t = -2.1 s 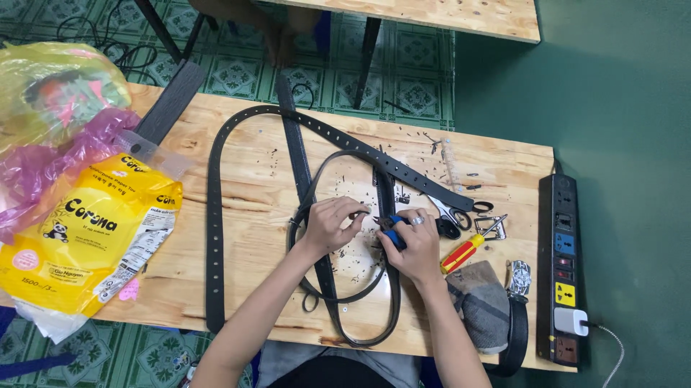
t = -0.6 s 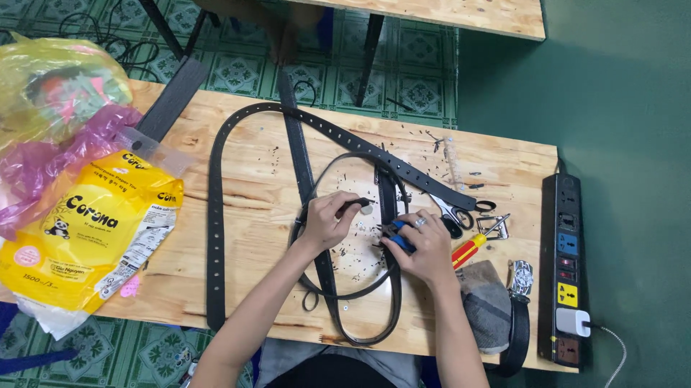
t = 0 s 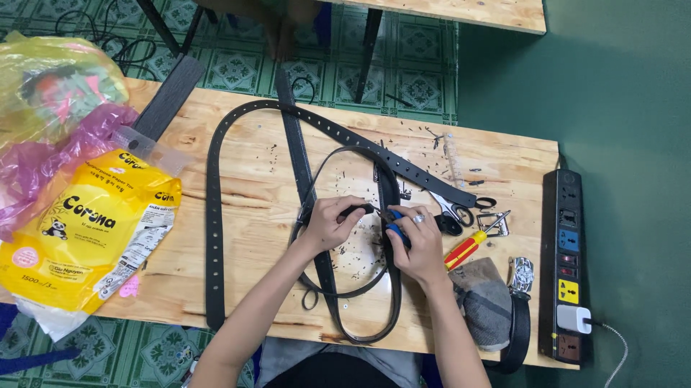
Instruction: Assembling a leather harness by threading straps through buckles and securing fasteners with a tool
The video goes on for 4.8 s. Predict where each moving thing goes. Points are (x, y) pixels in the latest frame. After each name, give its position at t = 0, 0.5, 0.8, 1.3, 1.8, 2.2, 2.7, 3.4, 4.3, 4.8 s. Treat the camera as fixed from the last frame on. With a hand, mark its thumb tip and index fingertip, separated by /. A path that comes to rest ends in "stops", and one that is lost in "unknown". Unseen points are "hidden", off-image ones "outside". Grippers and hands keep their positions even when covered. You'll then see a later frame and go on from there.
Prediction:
small black leather piece: (357, 209) (361, 215) (364, 216) (364, 214) (368, 215) stops
left hand: (363, 207)/(369, 205) (368, 211)/(374, 210) (370, 212)/(376, 213) (369, 211)/(374, 209) (371, 211)/(377, 211) (373, 212)/(384, 210) (373, 213)/(383, 211) (371, 216)/(373, 217) stops
right hand: (387, 226)/(393, 229) (384, 227)/(396, 231) (386, 230)/(399, 235) (385, 230)/(398, 235) (384, 228)/(398, 233) (384, 228)/(399, 234) (385, 228)/(400, 232) (388, 228)/(403, 239) (386, 225)/(389, 205) (387, 225)/(390, 213)

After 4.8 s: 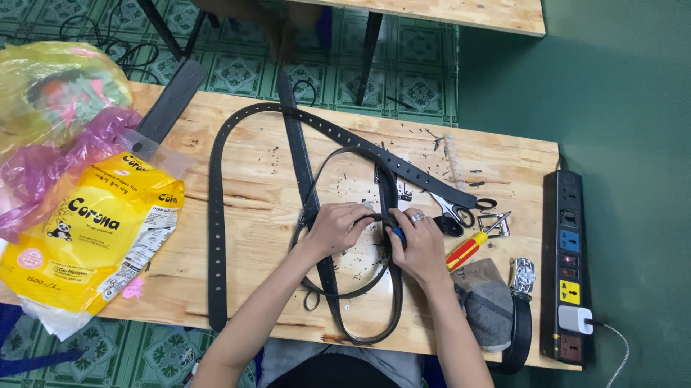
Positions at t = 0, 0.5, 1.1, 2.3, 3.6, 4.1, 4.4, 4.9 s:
right hand: (388, 226)/(391, 214) (389, 226)/(393, 217) (387, 224)/(391, 213) (386, 229)/(397, 223) (401, 221)/(403, 228) (399, 224)/(404, 229) (394, 229)/(394, 213) (391, 228)/(393, 215)

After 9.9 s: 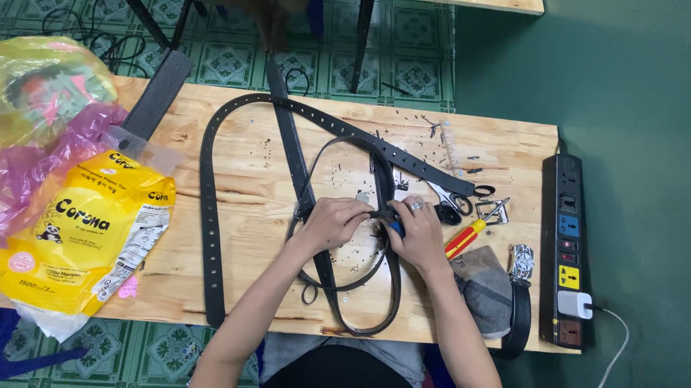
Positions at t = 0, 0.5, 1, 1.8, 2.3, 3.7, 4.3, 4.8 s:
small black leather piece: (371, 214) (371, 214) (372, 214) (374, 217) (373, 215) (365, 205) (358, 214) (351, 205)
left hand: (367, 211)/(368, 216) (368, 211)/(369, 215) (369, 213)/(372, 214) (369, 216)/(374, 215) (368, 214)/(374, 212) (370, 209)/(373, 197) (369, 212)/(375, 212) (364, 210)/(367, 206)
right hand: (386, 220)/(389, 206) (384, 220)/(388, 204) (386, 221)/(388, 201) (397, 221)/(394, 213) (393, 220)/(391, 204) (401, 218)/(397, 205) (397, 222)/(387, 211) (394, 219)/(390, 203)

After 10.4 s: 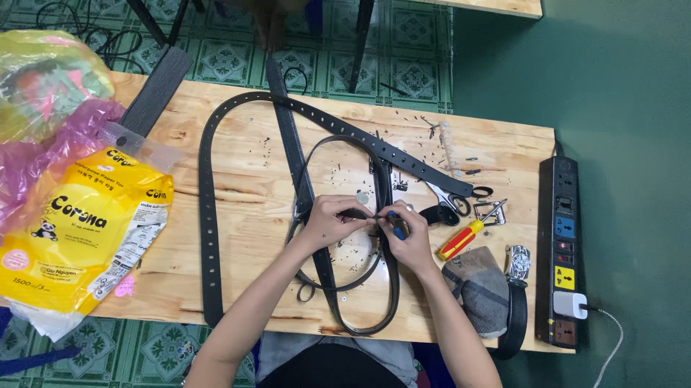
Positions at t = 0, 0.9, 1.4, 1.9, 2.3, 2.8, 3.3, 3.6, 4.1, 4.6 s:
left hand: (375, 219)/(374, 216) (373, 217)/(374, 216) (374, 222)/(376, 216) (373, 224)/(375, 220) (371, 220)/(372, 220) (364, 216)/(370, 221) (363, 215)/(369, 220) (373, 216)/(375, 216) (369, 206)/(372, 204) (371, 211)/(371, 205)
right hand: (380, 216)/(378, 215) (378, 218)/(376, 218) (378, 217)/(376, 217) (379, 218)/(377, 218) (378, 218)/(376, 219) (376, 217)/(374, 219) (375, 218)/(374, 220) (382, 214)/(381, 215) (384, 216)/(386, 203) (379, 218)/(382, 200)

